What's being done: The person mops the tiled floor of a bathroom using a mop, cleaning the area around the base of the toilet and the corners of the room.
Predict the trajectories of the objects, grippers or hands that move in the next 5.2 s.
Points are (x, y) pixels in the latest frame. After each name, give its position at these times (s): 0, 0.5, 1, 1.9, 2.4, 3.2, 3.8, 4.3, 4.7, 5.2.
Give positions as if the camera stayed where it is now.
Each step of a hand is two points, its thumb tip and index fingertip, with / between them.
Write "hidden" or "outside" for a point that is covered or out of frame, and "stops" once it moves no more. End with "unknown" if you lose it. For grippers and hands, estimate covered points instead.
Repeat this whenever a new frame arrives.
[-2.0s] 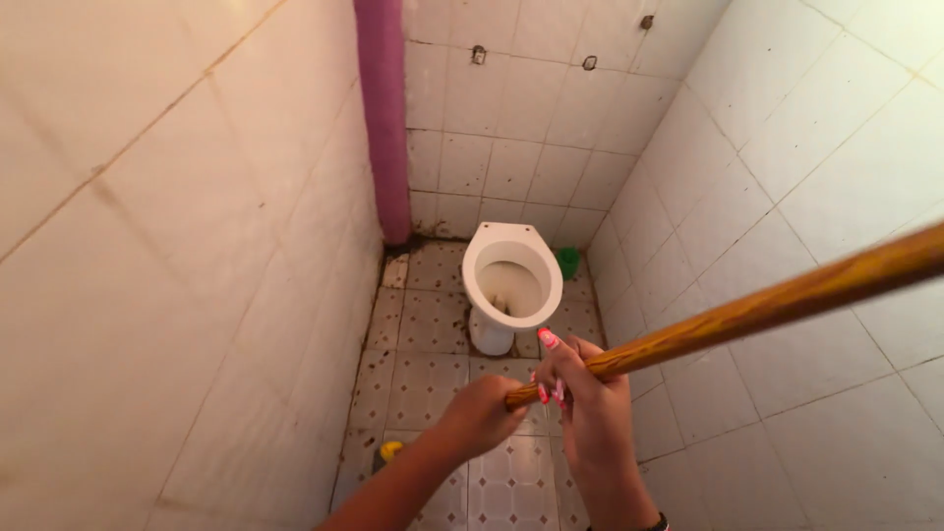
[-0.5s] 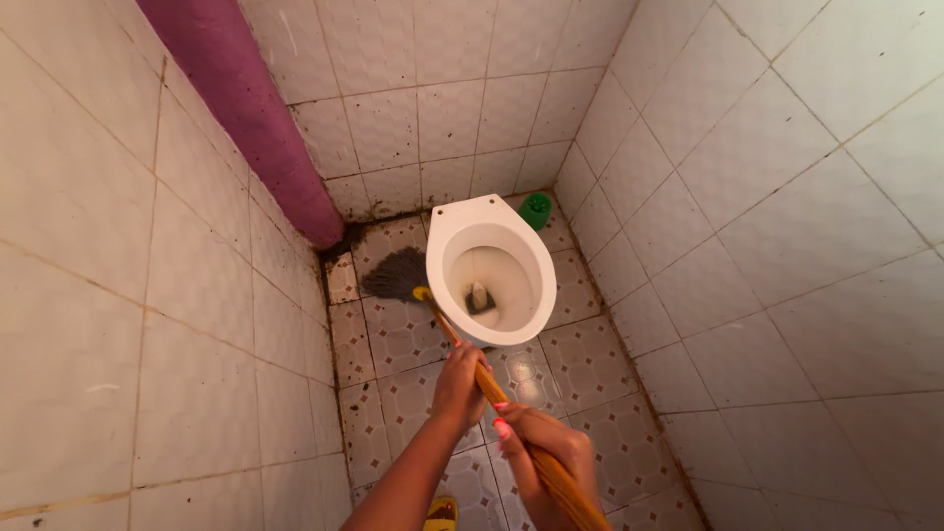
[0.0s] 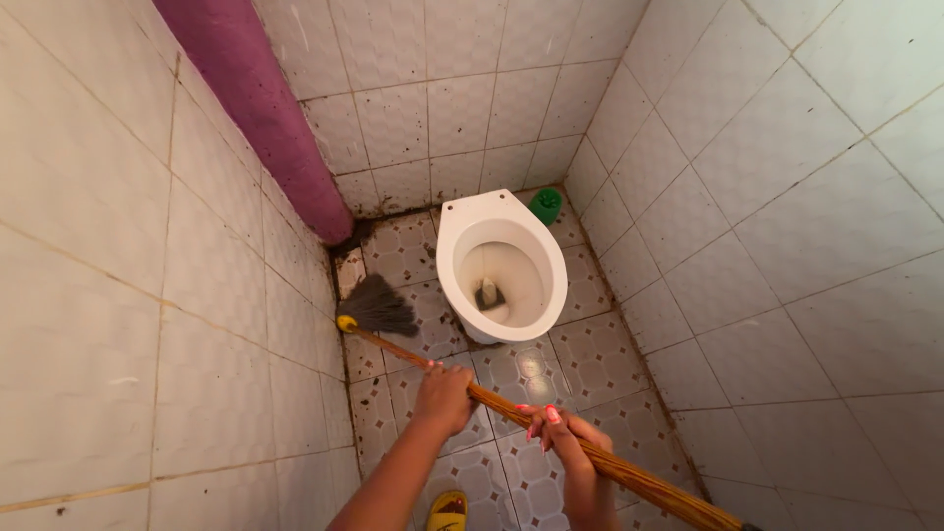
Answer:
wooden-handled mop with grey head: (484, 395) (563, 415) (623, 443) (525, 391) (462, 328) (485, 352) (559, 402) (578, 405) (601, 447) (583, 477)
left hand: (478, 399)/(470, 386) (546, 398)/(538, 395) (599, 436)/(598, 429) (509, 380)/(511, 374) (449, 313)/(452, 309) (475, 343)/(470, 345) (537, 383)/(534, 385) (559, 376)/(556, 384) (584, 434)/(581, 431) (559, 464)/(555, 462)
right hand: (561, 412)/(542, 438) (636, 433)/(612, 447) (749, 462)/(741, 510) (589, 446)/(579, 465) (499, 354)/(489, 370) (544, 368)/(535, 391) (634, 425)/(636, 457) (647, 434)/(637, 462) (664, 451)/(661, 496) (654, 478)/(655, 521)

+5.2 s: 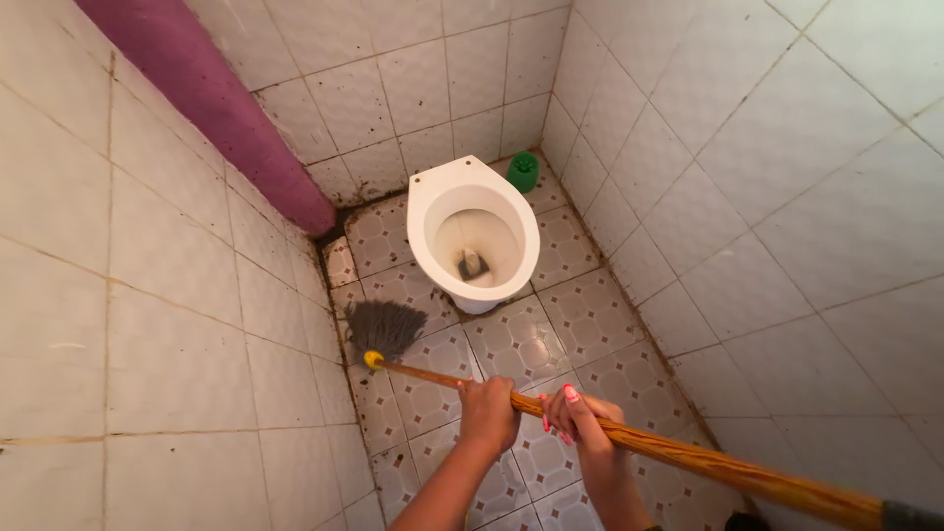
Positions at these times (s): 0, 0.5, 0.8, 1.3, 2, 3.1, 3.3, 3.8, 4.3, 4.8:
wooden-handled mop with grey head: (525, 404) (614, 397) (640, 424) (599, 474) (535, 371) (614, 458) (680, 467) (766, 518) (623, 517) outside
left hand: (514, 402)/(510, 400) (600, 378)/(597, 378) (632, 429)/(623, 421) (582, 482)/(571, 476) (504, 368)/(505, 365) (600, 426)/(586, 440) (661, 432)/(645, 443) (738, 509)/(731, 500) (591, 505)/(591, 498) outside
right hand: (574, 388)/(578, 428) (674, 386)/(681, 438) (733, 412)/(740, 468) (690, 437)/(697, 495) (621, 392)/(598, 408) (695, 478)/(684, 509) (785, 497)/outside outside outside outside

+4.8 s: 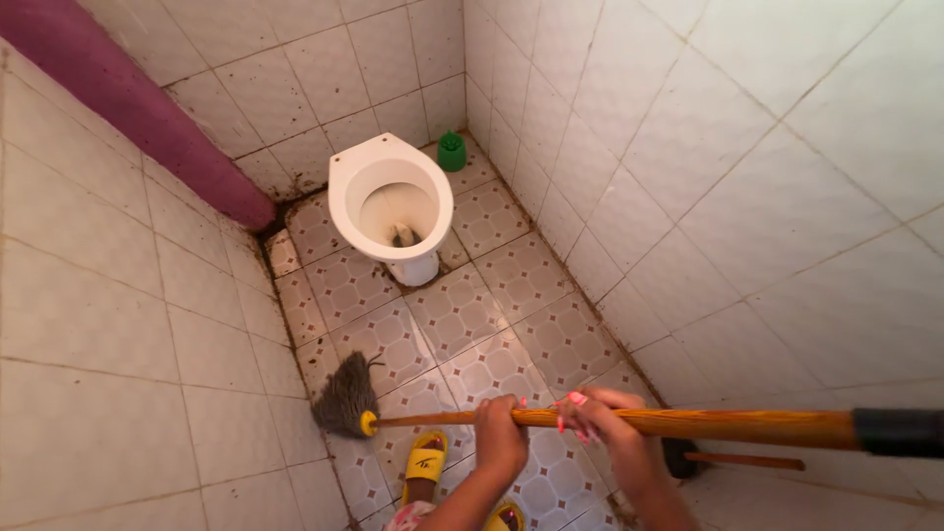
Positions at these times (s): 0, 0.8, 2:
wooden-handled mop with grey head: (534, 417) (673, 382) (689, 328)
left hand: (524, 404)/(517, 415) (662, 368)/(651, 372) (665, 328)/(657, 325)
right hand: (581, 394)/(565, 416) (745, 385)/(731, 410) (781, 359)/(766, 382)

